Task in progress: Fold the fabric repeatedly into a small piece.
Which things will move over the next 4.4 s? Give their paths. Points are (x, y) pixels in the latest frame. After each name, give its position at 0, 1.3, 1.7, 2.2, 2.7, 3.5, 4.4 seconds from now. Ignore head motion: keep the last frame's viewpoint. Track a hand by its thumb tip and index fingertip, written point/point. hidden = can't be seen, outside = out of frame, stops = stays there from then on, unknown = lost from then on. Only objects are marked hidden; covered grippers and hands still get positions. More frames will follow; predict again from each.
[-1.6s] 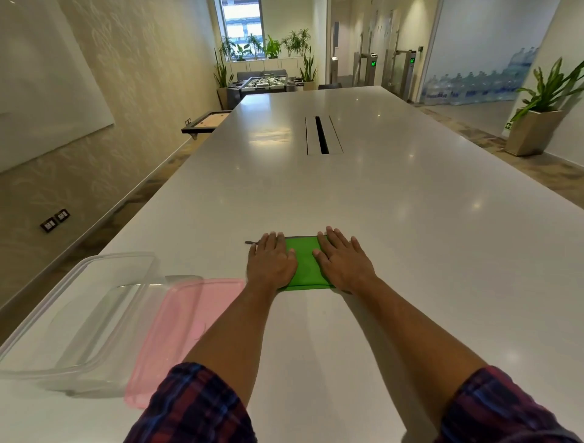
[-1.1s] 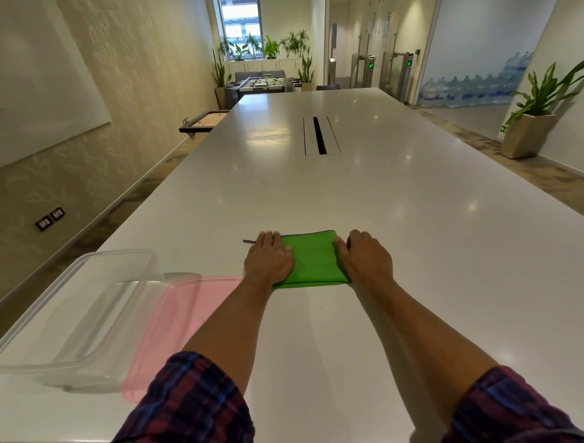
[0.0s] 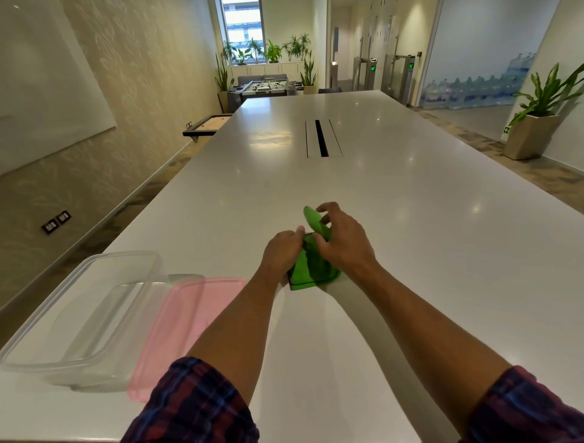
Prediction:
green cloth: (309, 258) (302, 254) (304, 255) (308, 272) (309, 279) (308, 260) (311, 259)
left hand: (301, 226)/(304, 249) (287, 239)/(282, 234) (289, 236)/(290, 235) (305, 231)/(307, 222) (308, 247)/(303, 232) (301, 239)/(304, 235) (297, 239)/(292, 229)
right hand: (315, 234)/(320, 209) (308, 281)/(300, 268) (302, 266)/(299, 269) (309, 243)/(305, 230) (308, 251)/(310, 233) (324, 241)/(323, 225) (326, 240)/(333, 238)

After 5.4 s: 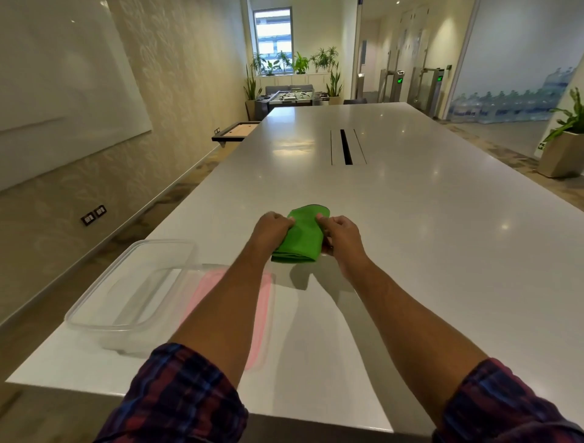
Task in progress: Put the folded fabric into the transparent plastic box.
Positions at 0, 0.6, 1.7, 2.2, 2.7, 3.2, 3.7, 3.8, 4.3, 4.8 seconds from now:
green cloth: (301, 235) (186, 238) (129, 302) (128, 311) (129, 312) (141, 295) stops
left hand: (293, 220)/(286, 226) (198, 215)/(190, 216) (149, 278)/(153, 275) (138, 310)/(154, 280) (139, 300)/(148, 280) (176, 224)/(175, 226) (265, 214)/(258, 195) (274, 213)/(264, 193) (310, 227)/(294, 197) (312, 187)/(292, 152)
right hand: (316, 217)/(324, 227) (216, 220)/(225, 219) (158, 273)/(162, 271) (152, 304)/(162, 279) (155, 301)/(162, 281) (192, 232)/(190, 232) (291, 217)/(295, 213) (318, 218)/(322, 208) (386, 232)/(410, 202) (403, 191)/(426, 157)

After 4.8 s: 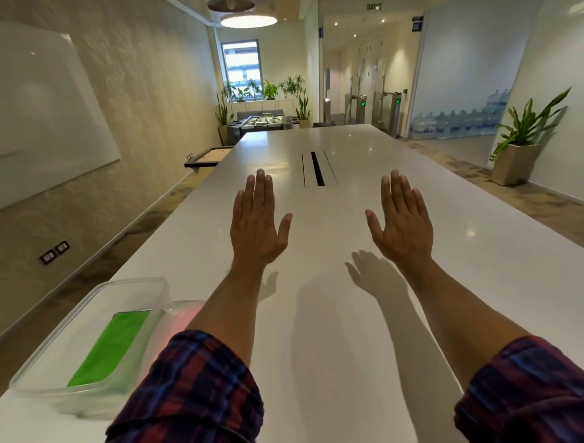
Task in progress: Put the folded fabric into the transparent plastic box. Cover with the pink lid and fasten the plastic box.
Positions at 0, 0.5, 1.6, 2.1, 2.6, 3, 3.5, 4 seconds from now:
pink plastic lid: (179, 322) (179, 322) (221, 348) (207, 308) (168, 254) (134, 267) (97, 301) (77, 326)
left hand: (285, 213)/(263, 180) (280, 188)/(265, 164) (224, 292)/(228, 292) (234, 246)/(233, 246) (196, 174)/(193, 217) (175, 237)/(156, 247) (115, 255)/(98, 267) (93, 279)/(82, 288)
right hand: (373, 211)/(391, 178) (351, 185)/(356, 170) (254, 306)/(260, 306) (249, 279)/(256, 273) (231, 229)/(236, 229) (191, 258)/(187, 247) (143, 322)/(133, 308) (131, 345)/(111, 331)

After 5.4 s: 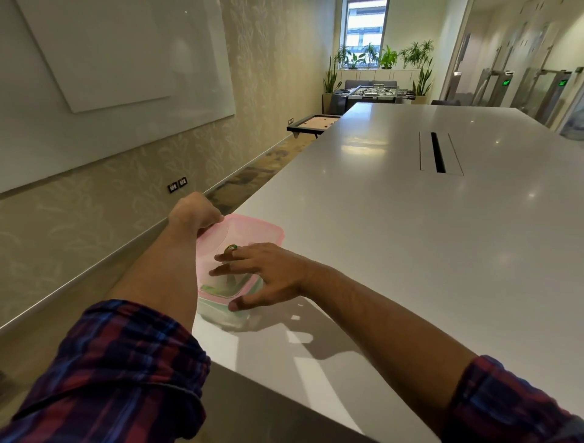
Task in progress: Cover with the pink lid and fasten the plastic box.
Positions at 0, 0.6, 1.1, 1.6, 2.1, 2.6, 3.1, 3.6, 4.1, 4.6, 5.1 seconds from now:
green cloth: (219, 290) (219, 290) (219, 290) (219, 290) (219, 290) (219, 290) (219, 290) (219, 290) (254, 277) (307, 246) (338, 226)
transparent plastic box: (230, 292) (230, 292) (230, 292) (230, 292) (230, 292) (230, 292) (230, 292) (229, 279) (243, 273) (300, 237) (336, 218)
pink plastic lid: (234, 252) (234, 251) (234, 249) (231, 257) (230, 258) (230, 257) (230, 256) (228, 258) (242, 254) (299, 217) (338, 200)
right hand: (230, 299)/(215, 266) (225, 300)/(209, 265) (219, 288)/(208, 271) (235, 257)/(253, 225) (240, 255)/(259, 222) unknown

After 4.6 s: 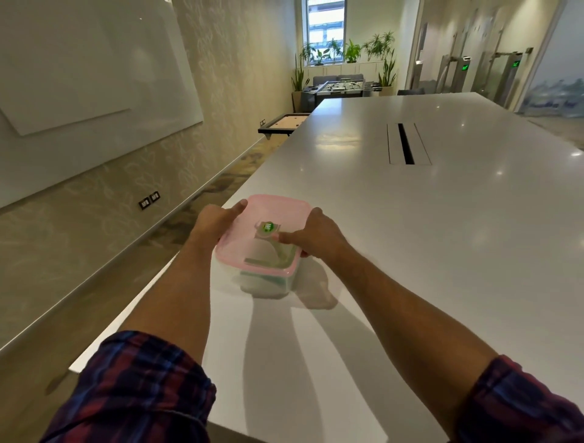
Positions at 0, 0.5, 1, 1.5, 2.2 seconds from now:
green cloth: (269, 269) (303, 240) (316, 224) stops
transparent plastic box: (266, 255) (304, 228) (314, 216) stops
pink plastic lid: (266, 231) (306, 207) (313, 198) stops
left hand: (245, 200)/(234, 225) (273, 210)/(273, 208) (283, 205)/(288, 206) (283, 202)/(292, 201) (283, 198)/(288, 202)
right hand: (274, 235)/(301, 218) (317, 212)/(330, 213) (318, 207)/(331, 208) (319, 206)/(333, 202) (332, 205)/(345, 198)

